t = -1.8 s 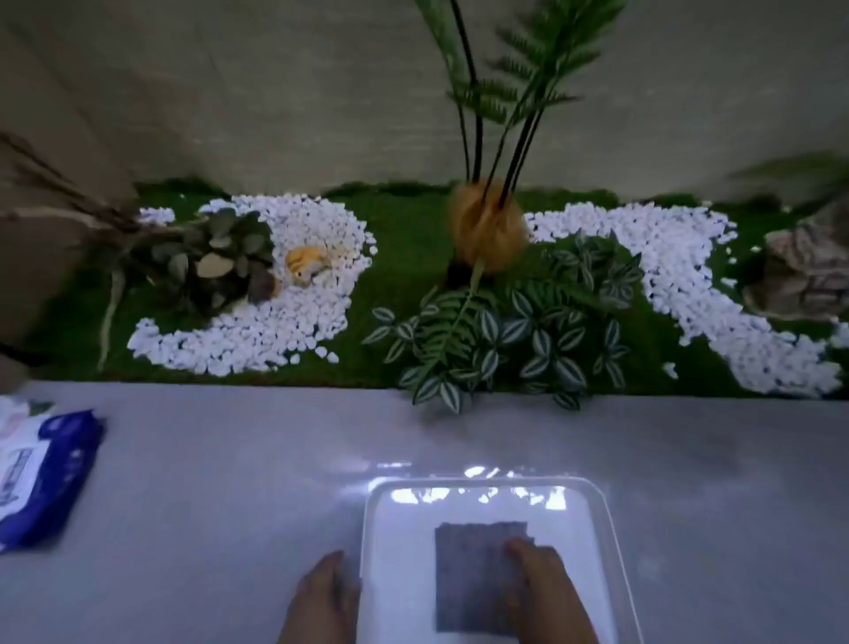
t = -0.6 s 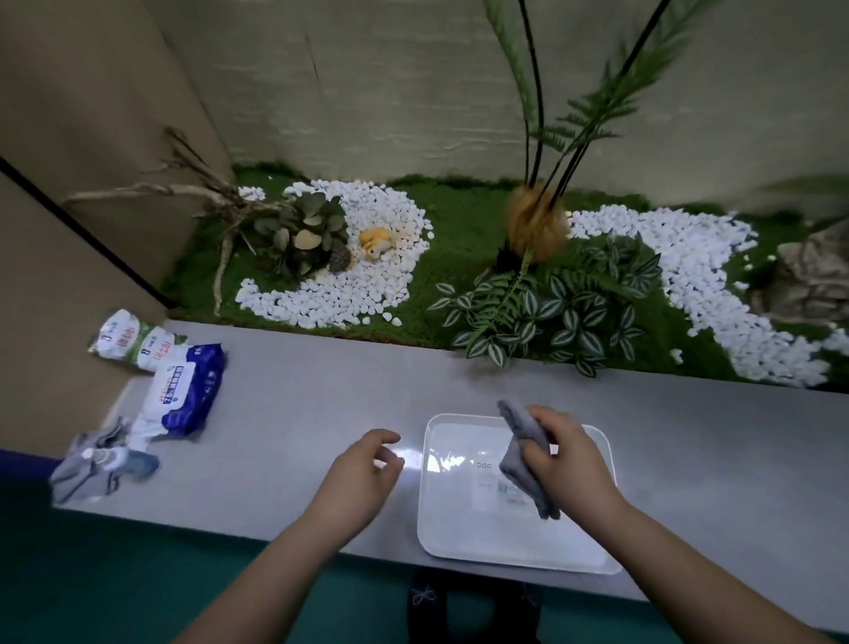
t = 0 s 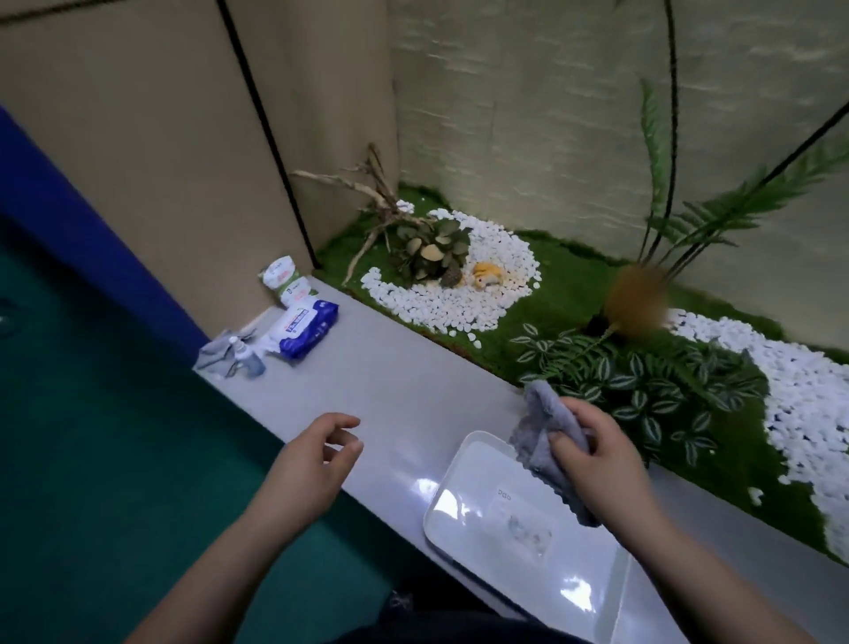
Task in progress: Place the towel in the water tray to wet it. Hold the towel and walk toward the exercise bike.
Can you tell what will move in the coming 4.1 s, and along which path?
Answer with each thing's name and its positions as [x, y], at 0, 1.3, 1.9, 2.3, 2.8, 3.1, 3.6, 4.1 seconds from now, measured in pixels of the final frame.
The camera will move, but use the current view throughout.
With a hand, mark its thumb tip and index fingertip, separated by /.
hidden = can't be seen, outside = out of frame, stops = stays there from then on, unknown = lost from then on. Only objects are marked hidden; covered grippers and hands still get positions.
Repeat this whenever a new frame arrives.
small grey towel: [549, 447] outside outside hidden hidden hidden hidden hidden
right hand: [555, 432]/[538, 407] outside unknown

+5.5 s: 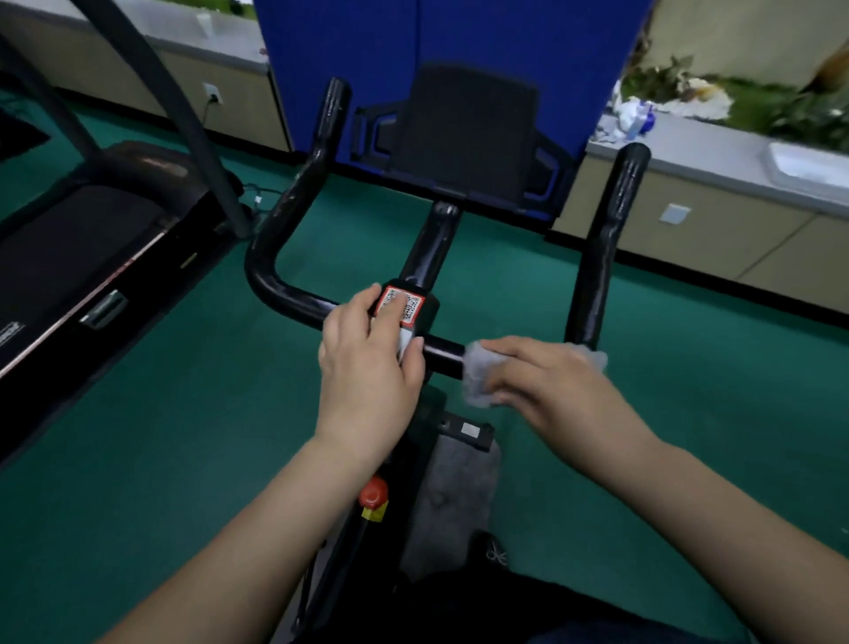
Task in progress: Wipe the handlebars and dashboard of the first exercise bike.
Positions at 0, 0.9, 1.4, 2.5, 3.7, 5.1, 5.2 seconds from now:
small grey towel: [511, 370] [623, 283] [604, 245] [641, 171] [610, 340] [555, 340] [544, 347]
left hand: [412, 339]/[395, 299] [420, 316]/[397, 295] stops
right hand: [490, 398]/[488, 395] [632, 290]/[623, 278] [600, 267]/[594, 246] [642, 175]/[665, 148] [608, 329]/[610, 319] [535, 339]/[525, 342] [525, 338]/[519, 344]

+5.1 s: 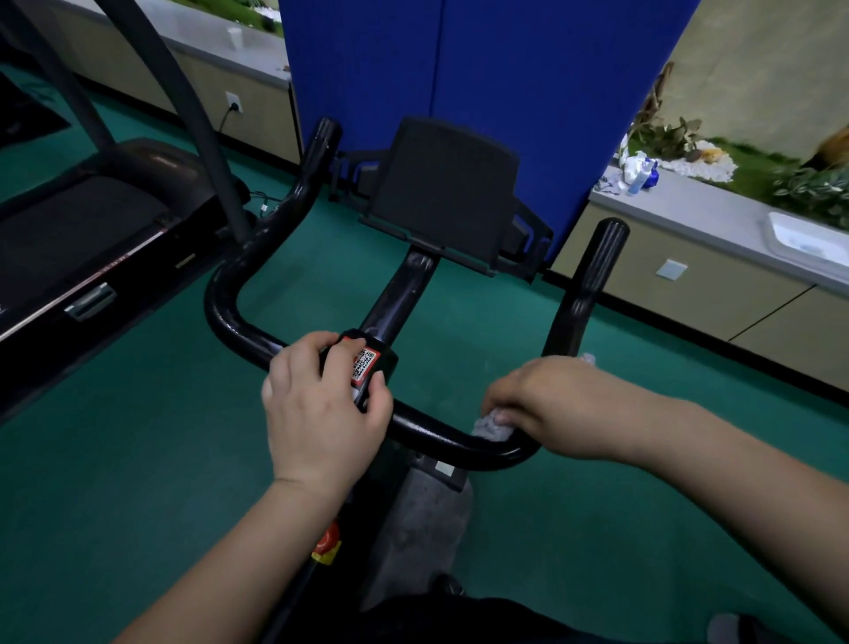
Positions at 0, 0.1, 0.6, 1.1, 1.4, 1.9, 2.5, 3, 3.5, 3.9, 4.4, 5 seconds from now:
small grey towel: [511, 414] [499, 420] [411, 388] [404, 389] [456, 436] [423, 409] [555, 432] [463, 350] [394, 324] [382, 315] [392, 278] [388, 313]
left hand: [371, 375]/[352, 348] [371, 375]/[352, 348] [361, 370]/[352, 344] [355, 376]/[350, 342] [356, 378]/[353, 344] [335, 385]/[349, 344] [337, 389]/[349, 349] [336, 383]/[348, 345] [342, 378]/[348, 344] [350, 373]/[352, 345] stops
right hand: [489, 411]/[481, 411] [479, 409]/[474, 413] [393, 376]/[395, 377] [391, 385]/[393, 381] [472, 442]/[458, 440] [420, 465]/[378, 444] [553, 441]/[559, 401] [470, 368]/[469, 321] [405, 341]/[385, 332] [390, 339]/[368, 326] [417, 306]/[382, 268] [408, 337]/[374, 316]

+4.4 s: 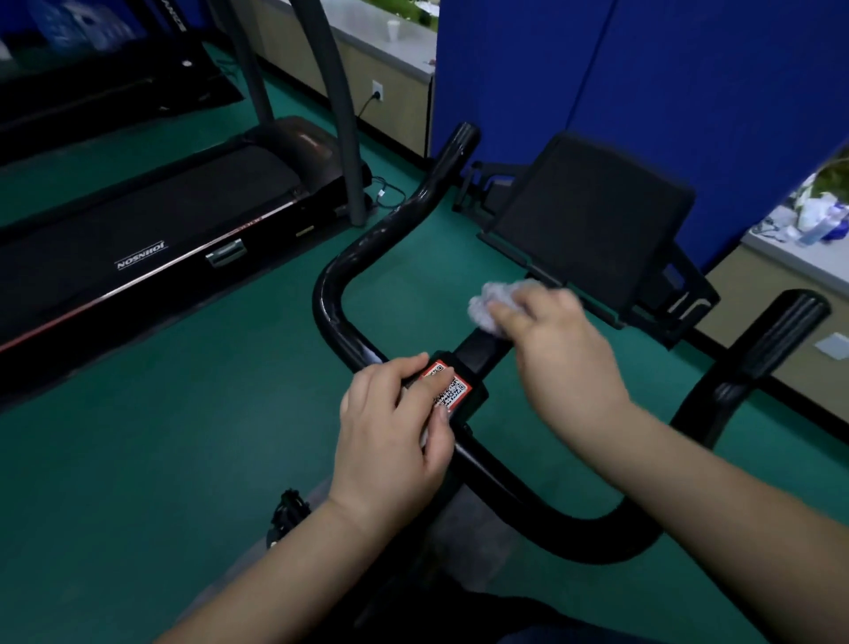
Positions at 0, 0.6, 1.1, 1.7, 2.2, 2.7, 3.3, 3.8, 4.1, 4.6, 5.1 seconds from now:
small grey towel: [500, 308] [489, 347] [513, 360] [520, 328] [490, 295] [454, 333] [336, 358] [362, 362] [361, 347] [344, 324] [339, 300]
left hand: [436, 406]/[442, 371] [436, 408]/[441, 370] [436, 408]/[442, 373] [434, 410]/[441, 373] [436, 412]/[441, 373] [437, 412]/[442, 373] [268, 347]/[283, 315] [361, 346]/[372, 334] [394, 367]/[397, 358] [357, 321]/[354, 311] [336, 287]/[313, 262]
right hand: [521, 344]/[492, 295] [505, 379]/[473, 346] [516, 343]/[501, 350] [531, 302]/[524, 321] [498, 323]/[489, 291] [459, 339]/[456, 337] [341, 347]/[340, 336] [422, 371]/[426, 358] [419, 377]/[425, 368] [422, 374]/[423, 364] [414, 380]/[421, 361]

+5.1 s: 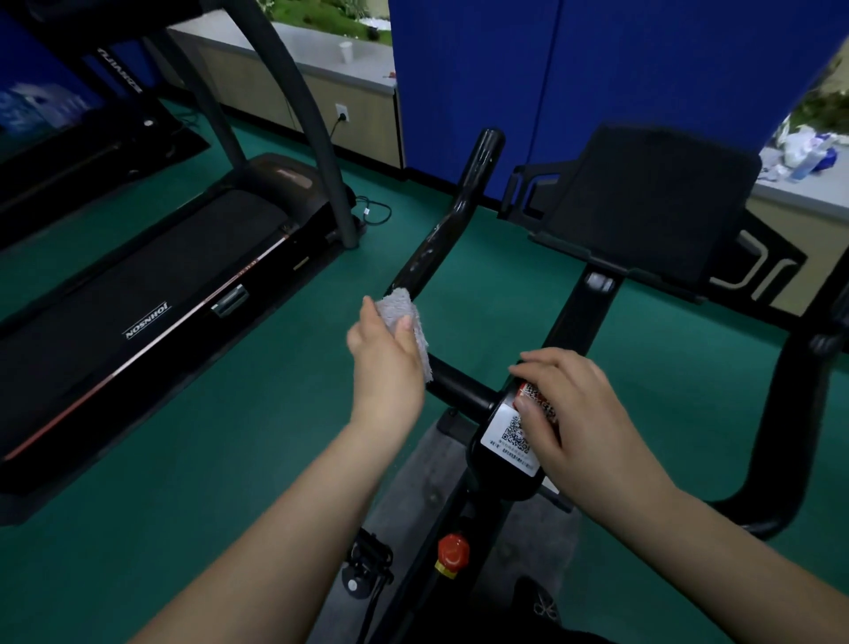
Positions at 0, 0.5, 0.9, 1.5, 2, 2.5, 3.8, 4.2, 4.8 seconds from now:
small grey towel: [405, 328] [450, 237] [498, 122] [450, 229] [410, 343] [405, 337] [405, 341] [423, 293] [448, 237]
left hand: [403, 316]/[369, 296] [458, 246]/[431, 200] [507, 121]/[484, 111] [459, 231]/[430, 210] [410, 328]/[381, 325] [411, 341]/[369, 270] [489, 373]/[488, 377] [430, 311]/[438, 310] [435, 253]/[456, 245]

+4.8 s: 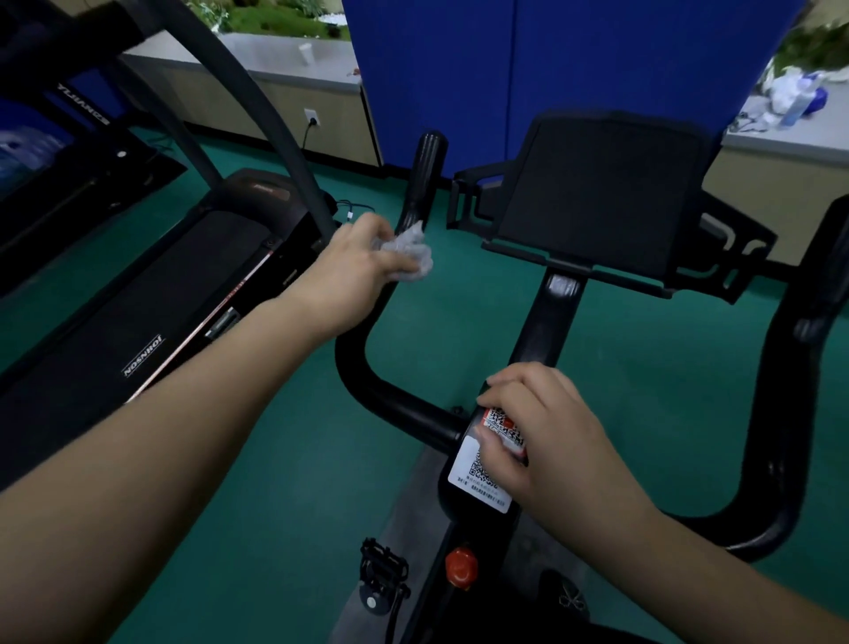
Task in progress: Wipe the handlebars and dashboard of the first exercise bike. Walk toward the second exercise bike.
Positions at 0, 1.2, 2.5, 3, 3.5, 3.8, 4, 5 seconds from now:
small grey towel: [406, 254] [348, 389] [394, 574] outside outside hidden hidden hidden
left hand: [394, 272]/[416, 261] [346, 401]/[328, 365] [416, 580]/[385, 531] outside outside unknown
right hand: [483, 426]/[485, 407] [486, 433]/[486, 411] [501, 472]/[483, 437] outside unknown

